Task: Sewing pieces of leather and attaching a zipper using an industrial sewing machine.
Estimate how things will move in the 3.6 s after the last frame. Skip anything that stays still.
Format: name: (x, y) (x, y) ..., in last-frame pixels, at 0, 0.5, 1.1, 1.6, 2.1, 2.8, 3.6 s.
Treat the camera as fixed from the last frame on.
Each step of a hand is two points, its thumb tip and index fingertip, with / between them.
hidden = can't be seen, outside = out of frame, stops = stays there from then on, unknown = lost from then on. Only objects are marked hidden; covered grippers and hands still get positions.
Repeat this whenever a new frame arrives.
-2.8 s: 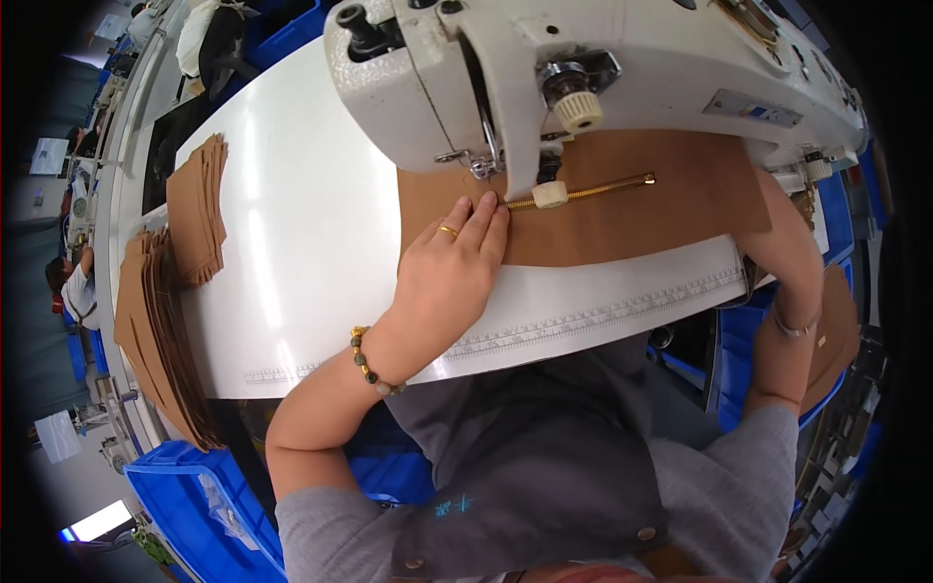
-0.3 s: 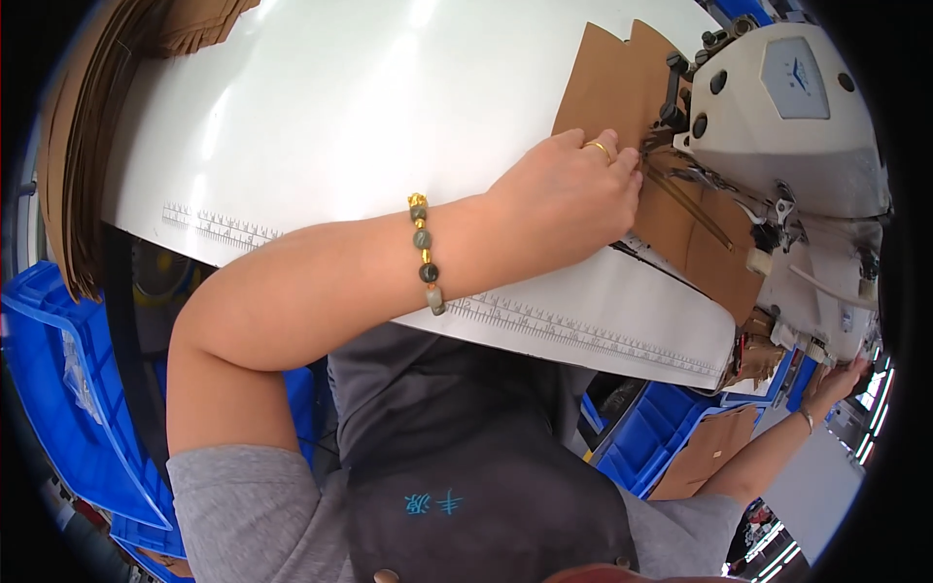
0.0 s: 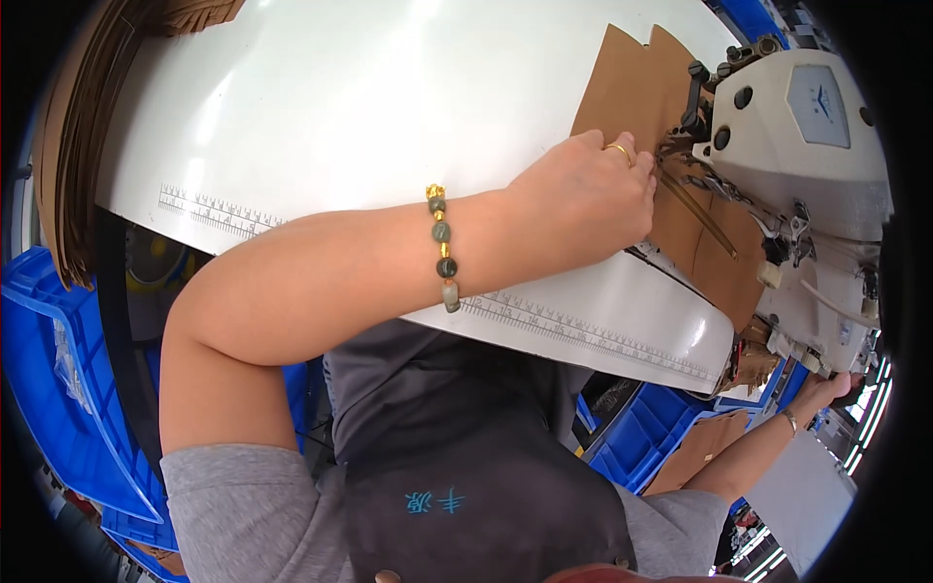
brown leather panel with brass zipper: (676, 187) (677, 185) (679, 187) (682, 190) (662, 190) (671, 205) (672, 207)
left hand: (611, 200)/(636, 170) (614, 199)/(636, 168) (614, 199)/(636, 169) (609, 194)/(638, 170) (582, 188)/(620, 166) (598, 209)/(612, 169) (604, 210)/(614, 164)
right hand: (845, 364)/(845, 356) (842, 364)/(841, 357) (842, 362)/(841, 356) (830, 368)/(832, 355) (714, 280)/(723, 272) (631, 207)/(646, 195) (638, 202)/(649, 195)

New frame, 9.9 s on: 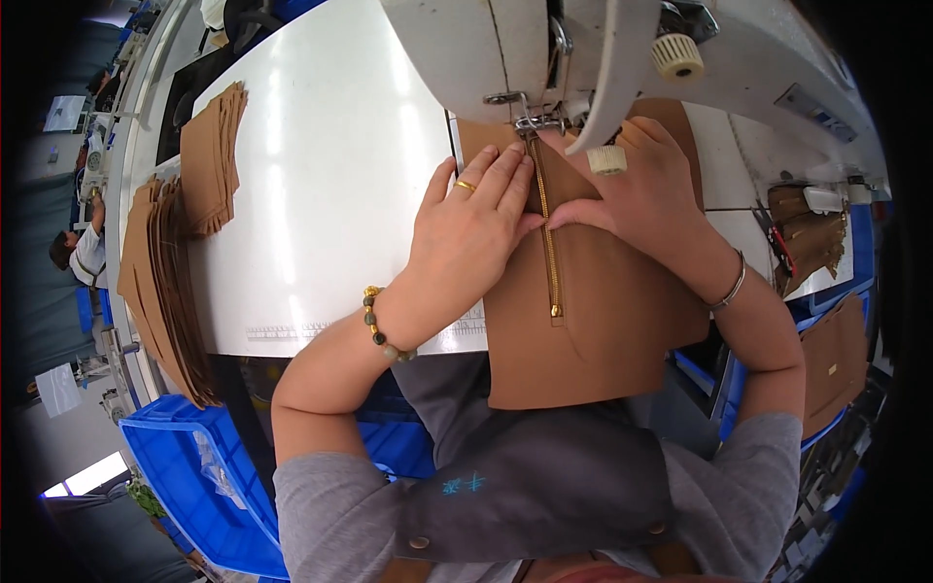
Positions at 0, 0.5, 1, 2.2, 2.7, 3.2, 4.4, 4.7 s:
brown leather panel with brass zipper: (586, 236) (594, 229) (591, 225) (626, 214) (629, 211) (628, 210) (589, 228) (592, 225)
left hand: (530, 218)/(526, 159) (532, 209)/(524, 155) (487, 300)/(489, 289) (557, 332)/(559, 313) (559, 336)/(557, 321) (557, 334)/(554, 322) (456, 305)/(463, 279) (534, 330)/(529, 241)
right hand: (559, 214)/(572, 156) (563, 396)/(537, 324) (607, 362)/(570, 319) (686, 286)/(688, 253) (684, 249)/(685, 212) (694, 198)/(691, 162) (560, 360)/(554, 313) (572, 365)/(560, 315)

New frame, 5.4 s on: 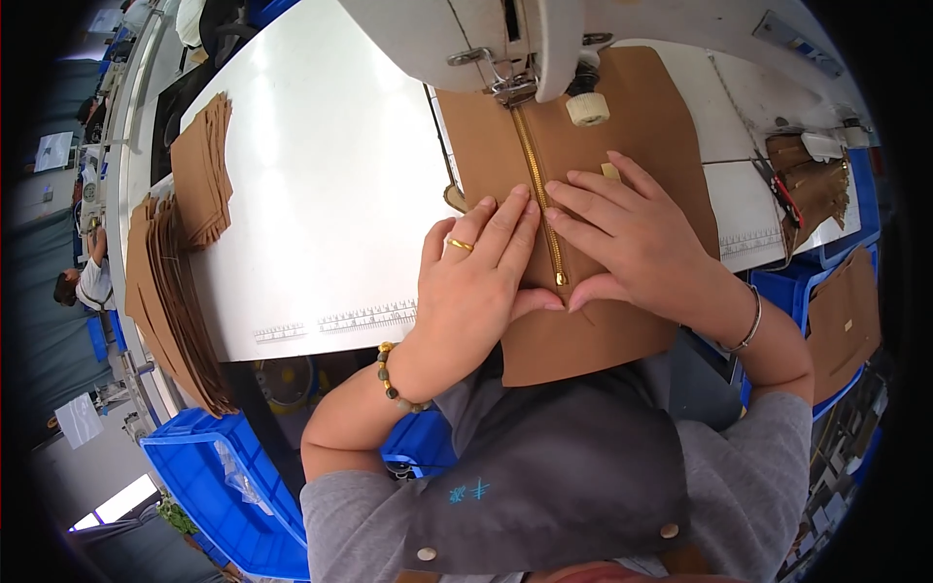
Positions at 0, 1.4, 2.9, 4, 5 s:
brown leather panel with brass zipper: (586, 192) (571, 143) (569, 141) (551, 115) (547, 109)
left hand: (552, 299)/(528, 205) (534, 208)/(505, 116) (527, 220)/(519, 155) (443, 167)/(451, 136) (513, 185)/(522, 167)
right hand: (577, 302)/(558, 211) (550, 209)/(531, 129) (558, 214)/(539, 158) (547, 234)/(526, 206) (582, 164)/(565, 146)

